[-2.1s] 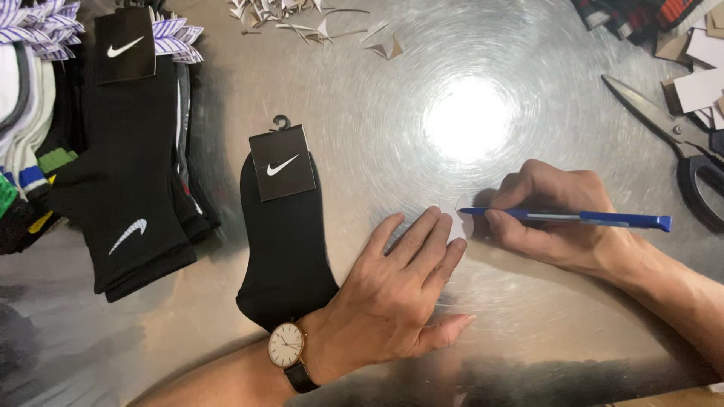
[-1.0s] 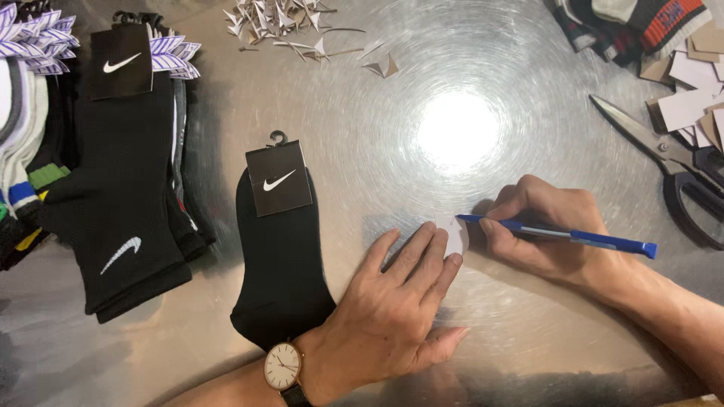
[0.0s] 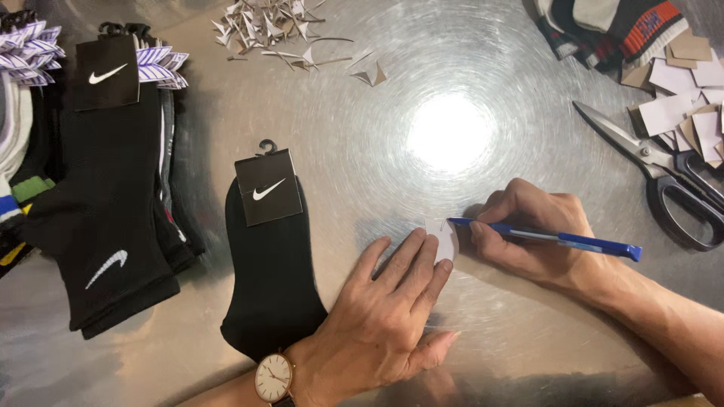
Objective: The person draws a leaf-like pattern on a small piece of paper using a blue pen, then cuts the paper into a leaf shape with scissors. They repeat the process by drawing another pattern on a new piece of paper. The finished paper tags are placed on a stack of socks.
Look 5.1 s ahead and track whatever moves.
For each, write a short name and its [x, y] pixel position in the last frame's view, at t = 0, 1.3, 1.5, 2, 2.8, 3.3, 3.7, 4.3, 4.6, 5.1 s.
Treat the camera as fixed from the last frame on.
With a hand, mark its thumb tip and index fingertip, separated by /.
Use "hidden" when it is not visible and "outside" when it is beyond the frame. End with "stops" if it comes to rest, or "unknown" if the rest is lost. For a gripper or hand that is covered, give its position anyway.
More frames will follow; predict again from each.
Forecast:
blue ballpoint pen: [546, 236] [552, 231] [553, 234] [556, 243] [558, 255] [556, 259] [543, 243] [558, 255] [550, 215] [543, 221]
left hand: [456, 339]/[438, 267] [459, 341]/[437, 264] [459, 341]/[437, 264] [459, 342]/[437, 264] [458, 339]/[435, 263] [447, 332]/[435, 265] [437, 330]/[434, 261] stops
right hand: [475, 233]/[493, 222] [481, 231]/[496, 224] [483, 233]/[498, 227] [483, 240]/[499, 232] [478, 259]/[501, 256] [479, 264]/[492, 258] [475, 245]/[486, 236] [486, 270]/[502, 267] [489, 234]/[494, 230] [474, 233]/[485, 231]

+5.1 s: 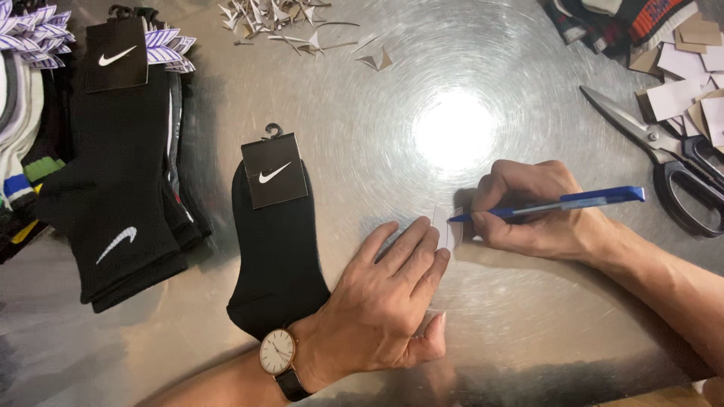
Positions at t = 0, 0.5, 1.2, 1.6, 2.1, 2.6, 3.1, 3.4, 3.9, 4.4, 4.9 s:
blue ballpoint pen: [549, 206] [547, 204] [540, 204] [556, 205] [535, 209] [532, 217] [532, 227] [533, 231] [533, 229] [541, 231] [554, 226]
left hand: [434, 316]/[438, 252] [434, 315]/[437, 253] [437, 316]/[437, 254] [432, 317]/[434, 252] [430, 315]/[434, 253] [431, 314]/[435, 254] [435, 311]/[436, 255] [434, 311]/[437, 254] [422, 313]/[434, 253] stops
right hand: [478, 219]/[489, 217] [472, 219]/[486, 214] [469, 216]/[482, 208] [474, 211]/[486, 203] [468, 214]/[478, 205] [465, 228]/[477, 220] [462, 241]/[475, 234] [463, 249]/[478, 238] [466, 251]/[479, 243] [480, 257]/[494, 251] [483, 239]/[493, 231]

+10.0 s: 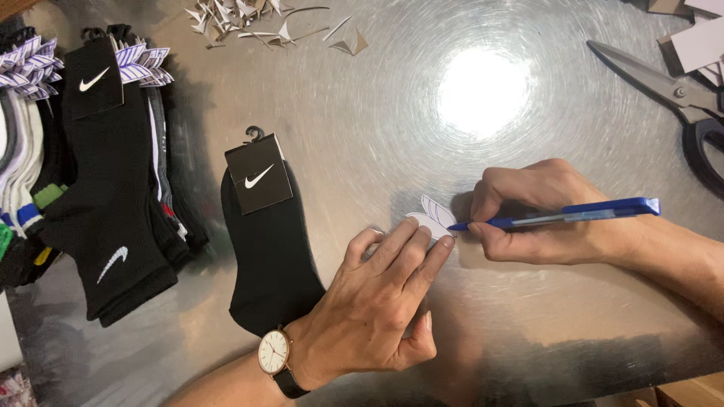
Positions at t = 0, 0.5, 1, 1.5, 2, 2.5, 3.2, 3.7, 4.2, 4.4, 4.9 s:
blue ballpoint pen: [553, 216] [551, 213] [552, 210] [556, 212] [557, 211] [556, 209] [559, 212] [558, 178] [562, 182] [556, 190] [555, 192]
white leaf-shaped paper cutout: [436, 219] [434, 219] [434, 220] [436, 219] [433, 217] [432, 217] [434, 218] [442, 220] [453, 231] stops
left hand: [417, 318]/[440, 240] [416, 320]/[440, 241] [419, 320]/[440, 239] [419, 319]/[439, 238] [416, 314]/[436, 236] [417, 317]/[437, 236] [417, 318]/[437, 235] [424, 318]/[441, 241] [434, 323]/[441, 254] stops
right hand: [476, 239]/[491, 229] [469, 233]/[487, 223] [471, 226]/[485, 215] [478, 234]/[494, 226] [481, 233]/[496, 226] [475, 230]/[491, 221] [478, 231]/[496, 224] [487, 197]/[490, 189] [492, 216]/[503, 212] [485, 224]/[499, 217] [483, 226]/[497, 217]

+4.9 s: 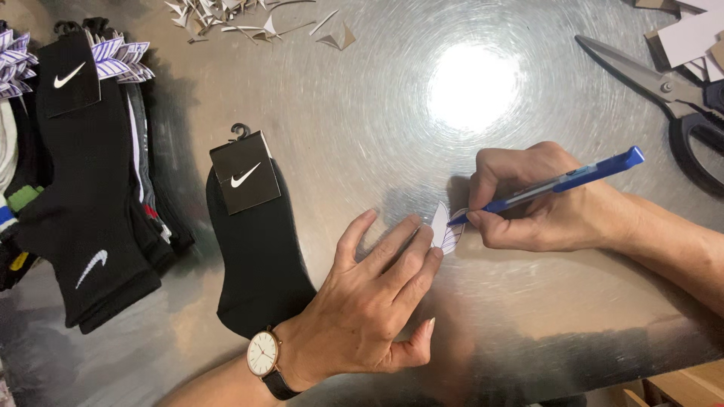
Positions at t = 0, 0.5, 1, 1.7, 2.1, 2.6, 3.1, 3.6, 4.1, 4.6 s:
blue ballpoint pen: [546, 189] [547, 182] [550, 188] [553, 195] [550, 199] [549, 191] [550, 195] [562, 194] [550, 207] [548, 200]
right hand: [475, 224]/[489, 215] [472, 216]/[485, 206] [476, 217]/[487, 208] [480, 229]/[495, 224] [476, 234]/[492, 227] [472, 224]/[486, 215] [470, 224]/[486, 214] [484, 231]/[499, 230] [473, 241]/[489, 232] [471, 234]/[486, 226]

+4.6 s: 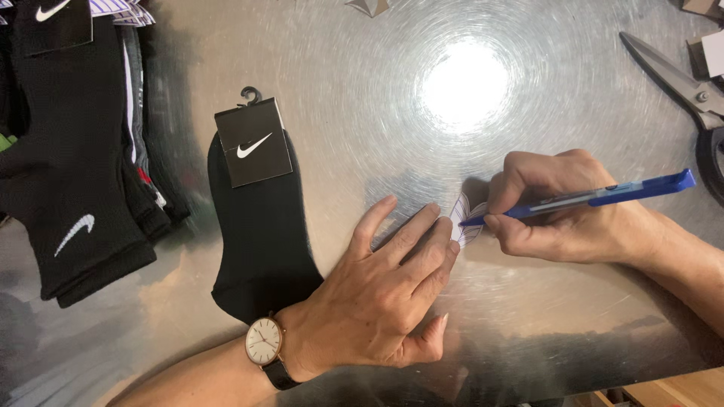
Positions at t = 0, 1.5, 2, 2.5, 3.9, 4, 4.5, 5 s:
blue ballpoint pen: [578, 200] [578, 216] [573, 210] [571, 209] [577, 219] [577, 219] [573, 224] [572, 224]
white leaf-shaped paper cutout: [466, 219] [465, 216] [464, 216] [462, 218] [445, 216] stops
left hand: [437, 317]/[447, 254] [438, 316]/[437, 265] [437, 317]/[436, 268] [437, 316]/[436, 267] [448, 321]/[450, 245] stops

